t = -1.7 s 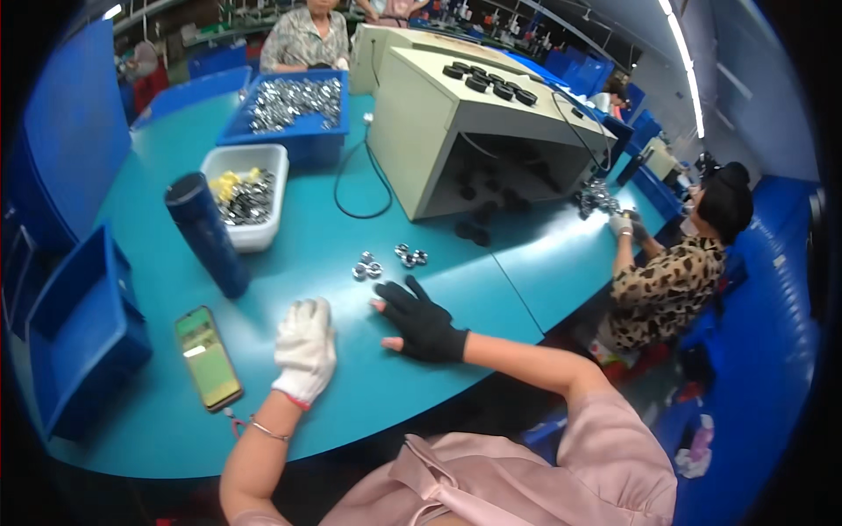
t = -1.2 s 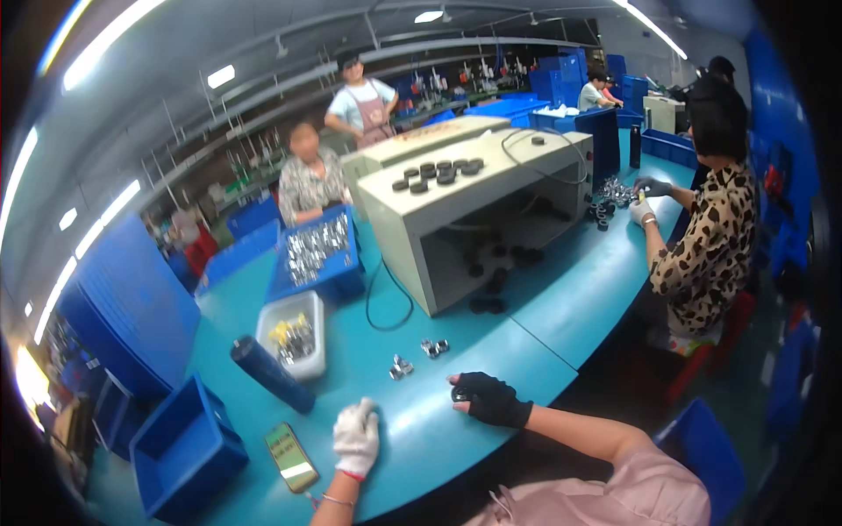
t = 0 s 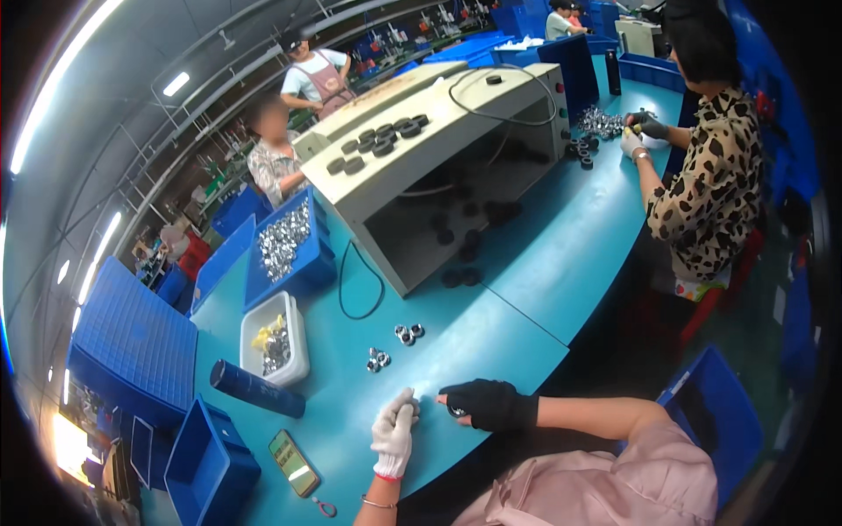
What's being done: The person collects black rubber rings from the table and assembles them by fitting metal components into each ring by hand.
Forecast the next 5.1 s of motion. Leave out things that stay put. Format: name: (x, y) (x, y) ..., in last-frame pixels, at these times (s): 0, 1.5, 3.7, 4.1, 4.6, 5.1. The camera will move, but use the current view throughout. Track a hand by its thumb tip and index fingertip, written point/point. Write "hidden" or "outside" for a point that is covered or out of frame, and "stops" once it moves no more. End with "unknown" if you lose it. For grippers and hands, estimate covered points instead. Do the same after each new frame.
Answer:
black rubber wheel with chrome hub: (457, 409) hidden (381, 383) (379, 397) (369, 394) hidden
left hand: (410, 405)/(412, 392) (416, 401)/(419, 389) (357, 380)/(384, 371) (369, 391)/(379, 372) (380, 394)/(374, 380) (376, 398)/(377, 389)
right hand: (462, 419)/(441, 397) (420, 423)/(402, 384) (475, 387)/(471, 378) (393, 406)/(379, 372) (393, 402)/(373, 390) (384, 412)/(370, 393)

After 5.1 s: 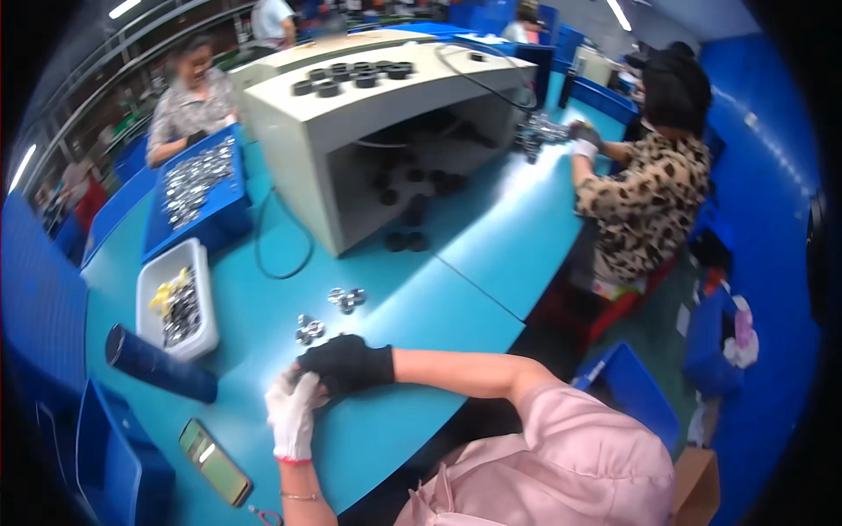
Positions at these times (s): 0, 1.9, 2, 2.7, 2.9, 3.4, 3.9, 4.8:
black rubber wheel with chrome hub: hidden (303, 361) (304, 358) (314, 376) (315, 380) (320, 365) stops
left hand: (312, 374)/(309, 364) (304, 359)/(313, 347) (305, 358)/(313, 347) (330, 372)/(330, 368) (327, 373)/(327, 367) (310, 364)/(316, 357) (312, 365)/(313, 356) (306, 366)/(311, 356)
right hand: (320, 392)/(302, 369) (324, 370)/(301, 342) (323, 371)/(301, 342) (331, 390)/(310, 365) (330, 391)/(314, 369) (331, 382)/(311, 350) (327, 380)/(306, 349) (327, 380)/(304, 350)

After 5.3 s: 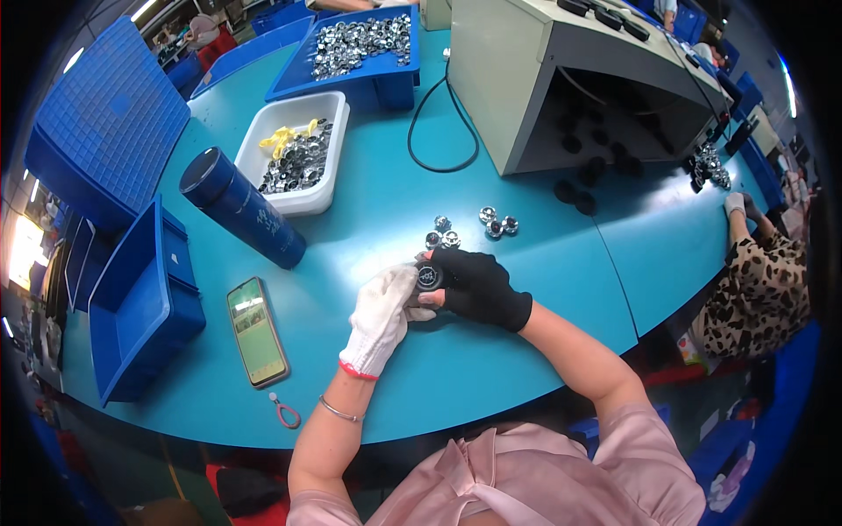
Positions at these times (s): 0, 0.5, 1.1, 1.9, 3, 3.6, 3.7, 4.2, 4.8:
black rubber wheel with chrome hub: (429, 276) (430, 274) (423, 280) (410, 276) (425, 273) (426, 249) (415, 267) (419, 263) (422, 279)
left hand: (408, 269)/(422, 265) (412, 266)/(433, 265) (402, 270)/(423, 261) (393, 268)/(412, 263) (401, 268)/(423, 262) (387, 266)/(399, 257) (386, 265)/(398, 258) (392, 263)/(403, 256) (398, 265)/(416, 256)
right hand: (426, 303)/(423, 256) (433, 297)/(429, 255) (420, 303)/(421, 260) (411, 304)/(412, 263) (425, 300)/(426, 254) (426, 273)/(435, 244) (420, 284)/(426, 255) (422, 285)/(427, 252) (426, 303)/(423, 260)

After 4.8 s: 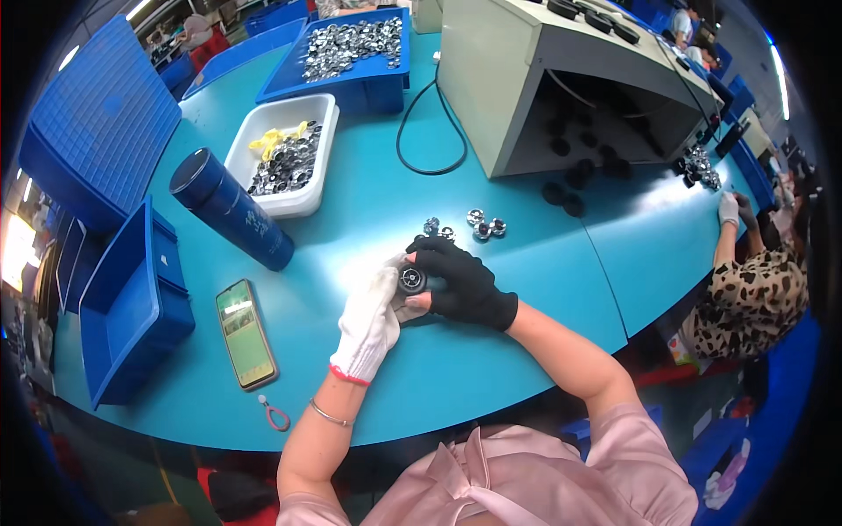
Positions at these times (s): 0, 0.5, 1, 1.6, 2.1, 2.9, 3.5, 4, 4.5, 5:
black rubber wheel with chrome hub: (412, 280) (401, 272) hidden hidden hidden (400, 288) (405, 310) (375, 278) (393, 270) (390, 272)
left hand: (388, 266)/(406, 258) (390, 269)/(397, 256) (393, 269)/(398, 255) (395, 263)/(415, 263) (408, 272)/(425, 270) (392, 269)/(412, 275) (401, 290)/(415, 284) (364, 260)/(387, 257) (377, 253)/(399, 254) (377, 254)/(399, 255)
right hand: (416, 305)/(413, 261) (410, 293)/(405, 262) (418, 299)/(407, 278) (416, 297)/(408, 267) (416, 304)/(411, 274) (399, 307)/(396, 275) (412, 279)/(417, 285) (420, 253)/(419, 254) (642, 201)/(636, 208) (671, 211)/(655, 231)

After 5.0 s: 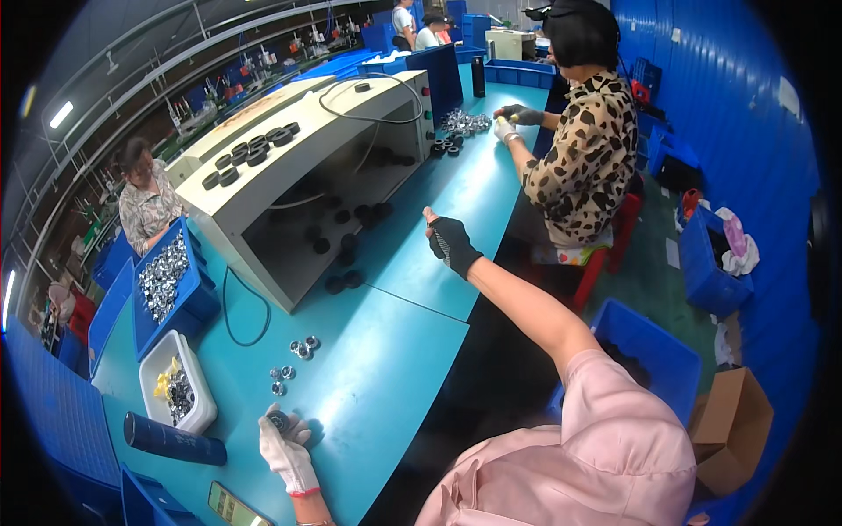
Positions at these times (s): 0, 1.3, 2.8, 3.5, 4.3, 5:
left hand: (258, 417)/(277, 407) (264, 417)/(281, 407) (270, 414)/(287, 404) (292, 411)/(289, 408) (293, 400)/(303, 402) (292, 400)/(312, 406)
right hand: (427, 207)/(431, 231) (399, 250)/(402, 266) (383, 276)/(400, 289) (274, 395)/(287, 394) (289, 417)/(284, 407) (293, 426)/(284, 408)

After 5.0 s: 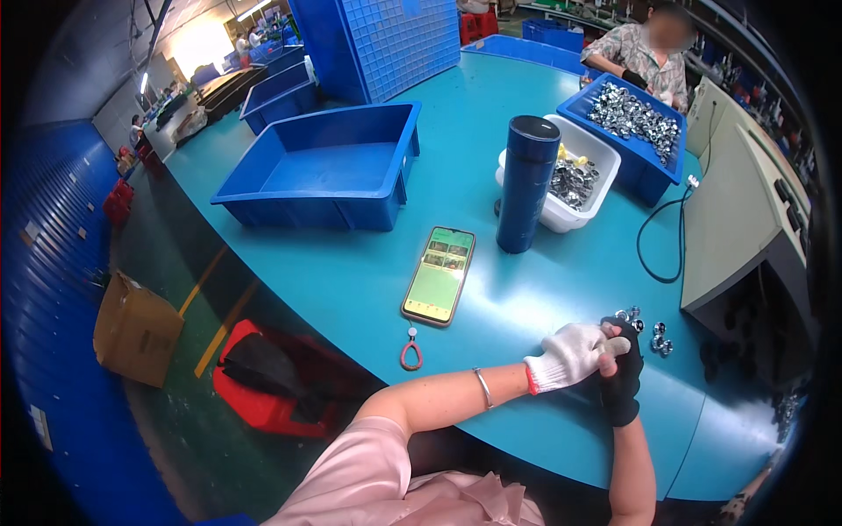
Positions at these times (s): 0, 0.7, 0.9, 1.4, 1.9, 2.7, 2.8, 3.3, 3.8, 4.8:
black rubber wheel with chrome hub: hidden hidden hidden hidden hidden (579, 351) (579, 351) (587, 330) (609, 317) hidden
left hand: (625, 342)/(612, 359) (621, 350)/(622, 354) (620, 353)/(622, 357) (623, 350)/(621, 355) (611, 331)/(616, 329) (571, 280)/(568, 323) (578, 282)/(572, 324) (574, 277)/(574, 308) (587, 295)/(589, 301) (598, 317)/(598, 313)
right hand: (607, 356)/(611, 331) (609, 351)/(610, 334) (610, 354)/(609, 342) (611, 349)/(610, 331) (625, 349)/(625, 323) (587, 331)/(597, 329) (582, 337)/(596, 327) (572, 351)/(590, 317) (586, 330)/(616, 301) (575, 329)/(590, 304)

